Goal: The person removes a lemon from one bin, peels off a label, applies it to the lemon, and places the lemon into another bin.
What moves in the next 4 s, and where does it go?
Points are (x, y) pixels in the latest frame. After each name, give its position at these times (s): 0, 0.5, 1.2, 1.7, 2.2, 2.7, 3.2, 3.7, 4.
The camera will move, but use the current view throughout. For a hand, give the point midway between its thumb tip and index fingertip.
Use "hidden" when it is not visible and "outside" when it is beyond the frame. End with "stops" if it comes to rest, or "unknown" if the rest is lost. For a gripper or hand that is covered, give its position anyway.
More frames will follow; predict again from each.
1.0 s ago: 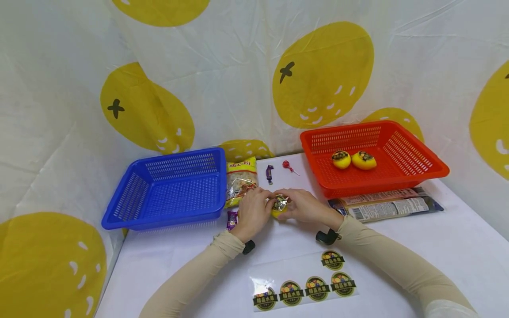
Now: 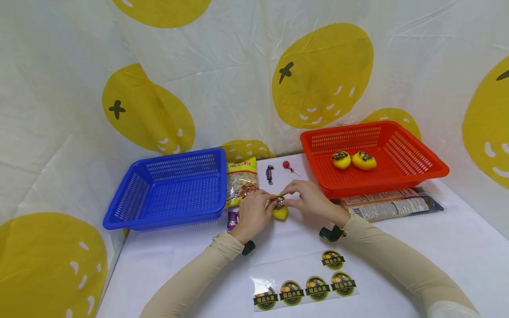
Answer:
yellow lemon with sticker label: (280, 208) (279, 208) (279, 208) (279, 208) (281, 207) (282, 206) (302, 204) (337, 161) (336, 153)
left hand: (282, 200) (282, 203) (282, 202) (283, 203) (283, 203) (280, 199) (286, 181) (312, 177) (327, 177)
right hand: (287, 201) (288, 205) (286, 206) (286, 207) (282, 208) (282, 207) (305, 205) (339, 163) (339, 154)

